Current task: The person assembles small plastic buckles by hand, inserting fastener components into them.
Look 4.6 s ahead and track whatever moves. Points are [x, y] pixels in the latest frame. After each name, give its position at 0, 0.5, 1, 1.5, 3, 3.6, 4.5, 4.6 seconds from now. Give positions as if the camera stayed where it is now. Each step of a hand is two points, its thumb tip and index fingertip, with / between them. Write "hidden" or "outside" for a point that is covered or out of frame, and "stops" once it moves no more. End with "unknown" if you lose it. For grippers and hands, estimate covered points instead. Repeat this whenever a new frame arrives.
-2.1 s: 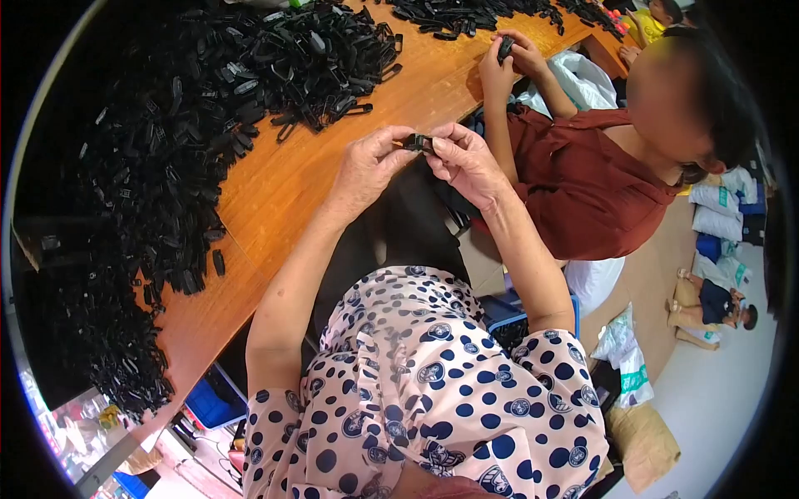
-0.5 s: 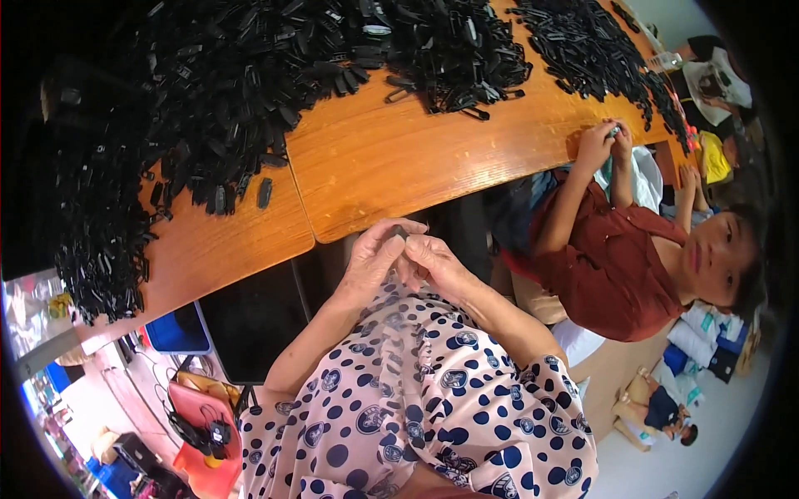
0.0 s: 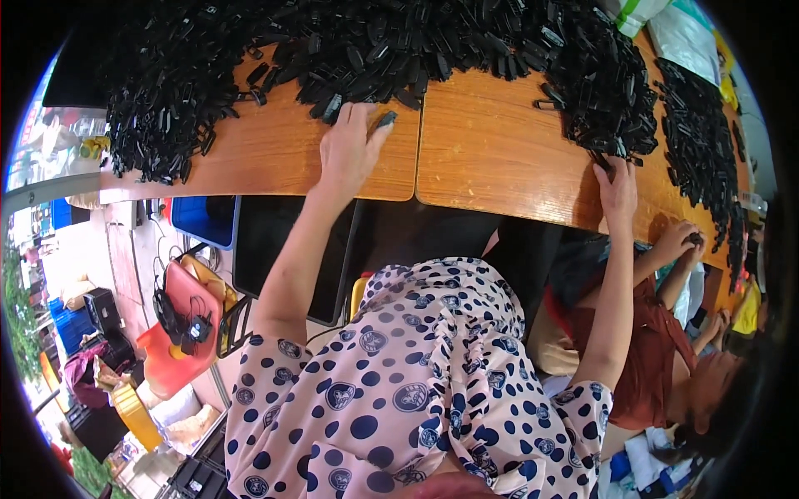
black plastic buckle body: [385, 121] [436, 131] [491, 172] [463, 183] hidden hidden hidden hidden
black plastic buckle loop: hidden hidden [520, 183] [485, 184] hidden hidden hidden hidden
black plastic buckle body: hidden [327, 105] [327, 105] [327, 105] [327, 105] [327, 106] [471, 177] [471, 180]
black plastic buckle loop: hidden hidden [568, 176] [544, 167] [544, 167] [555, 171] [503, 189] [504, 191]
left hand: [379, 126]/[372, 117] [447, 144]/[446, 122] [492, 184]/[495, 165] [460, 193]/[462, 177] [381, 254]/[388, 234] [325, 114]/[317, 109] [468, 193]/[474, 167] [469, 194]/[475, 169]
right hand: [601, 166]/[614, 159] [589, 147]/[590, 147] [540, 181]/[525, 178] [499, 174]/[485, 174] [382, 260]/[375, 254] [575, 186]/[579, 174] [505, 191]/[511, 179] [505, 194]/[511, 184]

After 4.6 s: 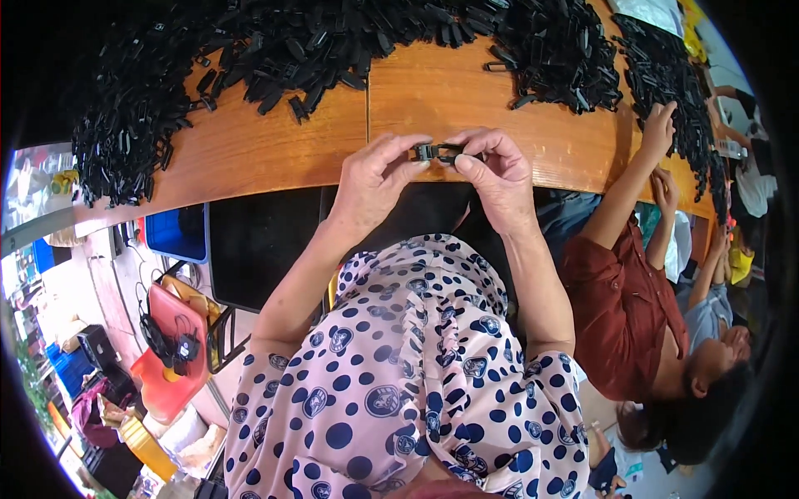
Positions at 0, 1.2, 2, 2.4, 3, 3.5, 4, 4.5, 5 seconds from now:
black plastic buckle body: [423, 152] [444, 230] [456, 223] [406, 184] hidden hidden hidden hidden hidden
black plastic buckle loop: [451, 152] [460, 231] [448, 221] hidden hidden hidden hidden hidden hidden
black plastic buckle body: hidden hidden hidden hidden [297, 114] [331, 106] [351, 133] [389, 152] [414, 187]
black plastic buckle loop: hidden hidden hidden hidden hidden [447, 117] [399, 128] [406, 151] [426, 187]
left hand: [423, 167]/[425, 140] [440, 242]/[442, 226] [445, 231]/[454, 215] [403, 192]/[416, 173] [313, 114]/[301, 110] [332, 114]/[321, 100] [373, 142]/[366, 121] [394, 165]/[389, 144] [405, 200]/[411, 181]
right hand: [459, 160]/[465, 149] [459, 227]/[460, 230] [485, 212]/[423, 211] [426, 215]/[408, 200] [524, 104]/[531, 98] [443, 118]/[448, 100] [403, 132]/[398, 122] [407, 153]/[404, 144] [425, 190]/[429, 187]

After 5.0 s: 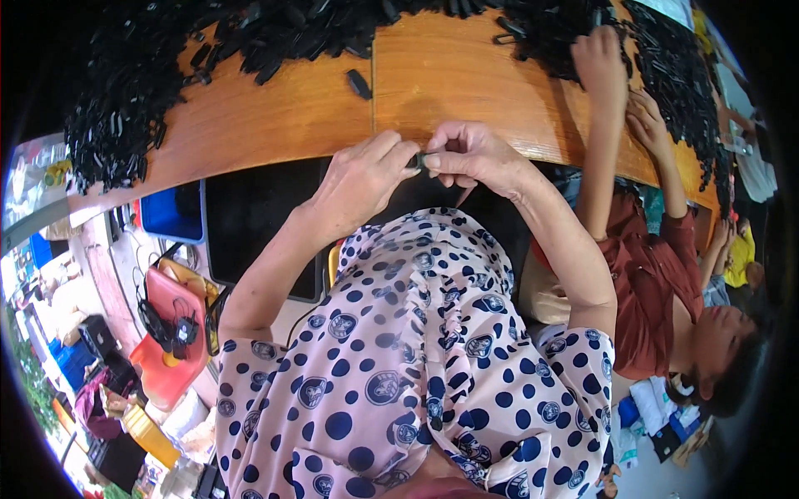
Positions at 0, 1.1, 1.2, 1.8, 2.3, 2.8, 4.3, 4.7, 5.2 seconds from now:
black plastic buckle body: [413, 160] [448, 195] [446, 193] [446, 213] [446, 221] [256, 217] hidden hidden hidden
black plastic buckle body: [360, 85] [360, 85] [360, 85] [360, 85] [360, 85] [360, 85] [408, 122] [420, 138] [416, 161]
black plastic buckle loop: hidden hidden hidden hidden hidden hidden [438, 121] [438, 137] [427, 161]
left hand: [404, 174]/[410, 154] [446, 206]/[457, 187] [445, 208]/[458, 185] [458, 231]/[476, 191] [461, 235]/[477, 206] [255, 220]/[249, 207] [414, 140]/[414, 110] [416, 151]/[422, 128] [407, 173]/[412, 154]
right hand: [425, 163]/[429, 160] [469, 202]/[418, 187] [462, 208]/[413, 188] [439, 213]/[435, 189] [444, 223]/[435, 202] [513, 107]/[520, 87] [447, 119]/[441, 109] [446, 137]/[440, 129] [432, 162]/[440, 160]

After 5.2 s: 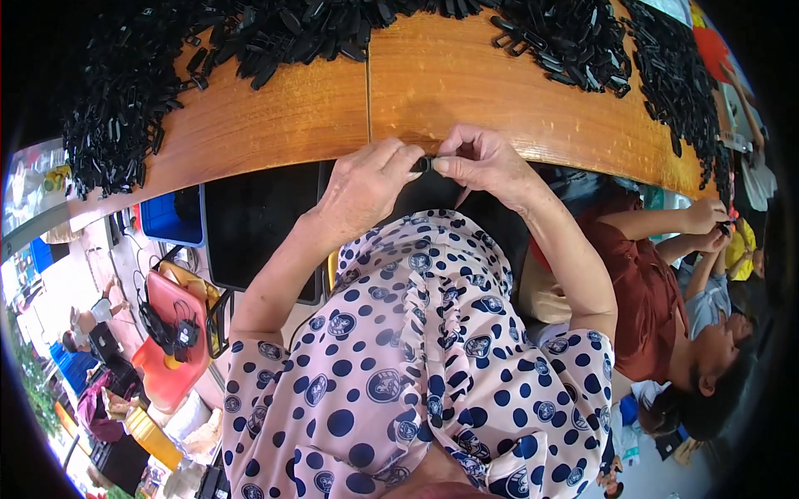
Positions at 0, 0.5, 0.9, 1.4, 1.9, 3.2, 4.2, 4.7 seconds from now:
black plastic buckle body: [419, 163] [448, 172] [418, 143] [345, 87] hidden hidden hidden hidden
black plastic buckle loop: [431, 162] [459, 176] hidden hidden hidden hidden hidden hidden
black plastic buckle body: hidden hidden hidden hidden [345, 72] [441, 139] [412, 169] hidden
black plastic buckle loop: hidden hidden hidden hidden [510, 50] [459, 141] [419, 178] hidden
left hand: [410, 174]/[415, 155] [444, 181]/[445, 158] [430, 154]/[413, 102] [358, 87]/[360, 74] [344, 83]/[340, 70] [431, 149]/[436, 126] [414, 181]/[421, 162] [263, 202]/[253, 194]
right hand: [436, 163]/[443, 161] [467, 166]/[426, 170] [431, 153]/[411, 184] [523, 78]/[526, 67] [507, 56]/[515, 55] [470, 137]/[478, 128] [427, 169]/[405, 193] [533, 62]/[530, 48]

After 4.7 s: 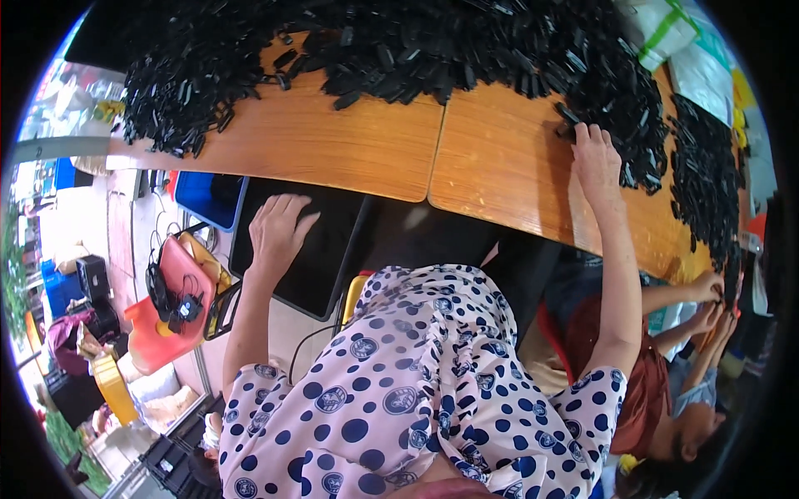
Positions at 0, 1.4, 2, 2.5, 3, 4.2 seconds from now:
black plastic buckle body: hidden [475, 179] [470, 235] [482, 236] [485, 190] hidden
black plastic buckle loop: [567, 130] [498, 188] [476, 239] [487, 247] [487, 199] hidden
left hand: [312, 213]/[305, 202] [467, 191]/[477, 170] [462, 242]/[473, 227] [473, 243]/[477, 231] [480, 187]/[489, 181] [483, 114]/[479, 109]
right hand: [581, 147]/[582, 134] [507, 191]/[511, 183] [481, 240]/[487, 240] [494, 234]/[485, 238] [505, 200]/[471, 205] [543, 123]/[539, 119]

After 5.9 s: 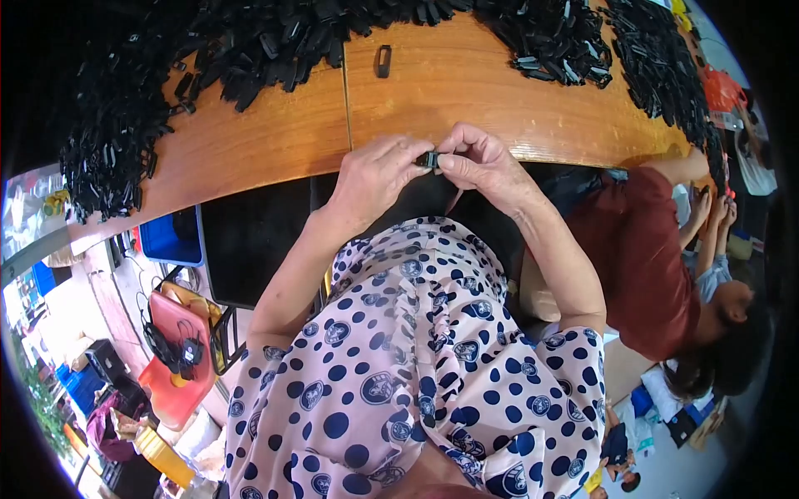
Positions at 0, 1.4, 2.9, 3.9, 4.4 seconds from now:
black plastic buckle body: [426, 160] [308, 223] hidden hidden hidden
black plastic buckle body: hidden hidden [360, 52] [436, 134] [435, 187]
black plastic buckle loop: hidden hidden [469, 92] [455, 135] [445, 189]
left hand: [420, 169]/[423, 148] [314, 229]/[316, 216] [359, 53]/[365, 39] [432, 147]/[438, 119] [428, 197]/[432, 176]
right hand: [443, 161]/[443, 156] [464, 149]/[465, 125] [478, 89]/[483, 85] [466, 130]/[467, 119] [444, 185]/[452, 184]

